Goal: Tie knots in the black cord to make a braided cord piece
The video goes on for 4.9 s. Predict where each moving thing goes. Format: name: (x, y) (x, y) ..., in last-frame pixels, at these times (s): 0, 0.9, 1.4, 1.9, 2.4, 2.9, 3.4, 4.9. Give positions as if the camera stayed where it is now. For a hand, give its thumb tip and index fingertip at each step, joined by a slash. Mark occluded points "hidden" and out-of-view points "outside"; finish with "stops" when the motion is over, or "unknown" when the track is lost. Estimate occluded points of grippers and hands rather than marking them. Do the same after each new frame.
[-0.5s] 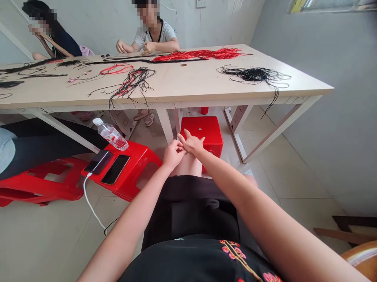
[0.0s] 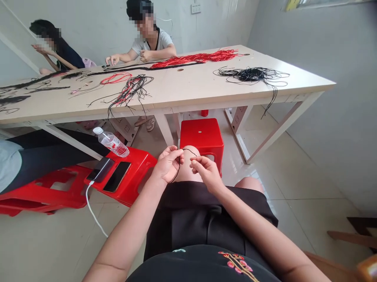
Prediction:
thin black cord: (183, 151) (187, 168) (184, 176) (190, 178) (192, 171) (197, 169) (184, 180) (196, 177)
left hand: (183, 152)/(175, 149) (186, 167)/(178, 168) (184, 175)/(177, 176) (190, 180)/(182, 183) (192, 173)/(185, 174) (185, 170)/(177, 172) (183, 175)/(177, 177) (195, 171)/(192, 168)
right hand: (194, 157)/(193, 157) (187, 167)/(188, 170) unknown

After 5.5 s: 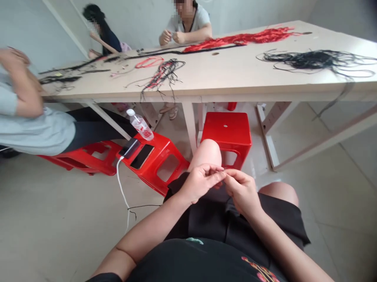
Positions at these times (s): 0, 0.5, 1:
left hand: (228, 173)/(225, 172) (215, 175)/(214, 178) (214, 172)/(210, 177)

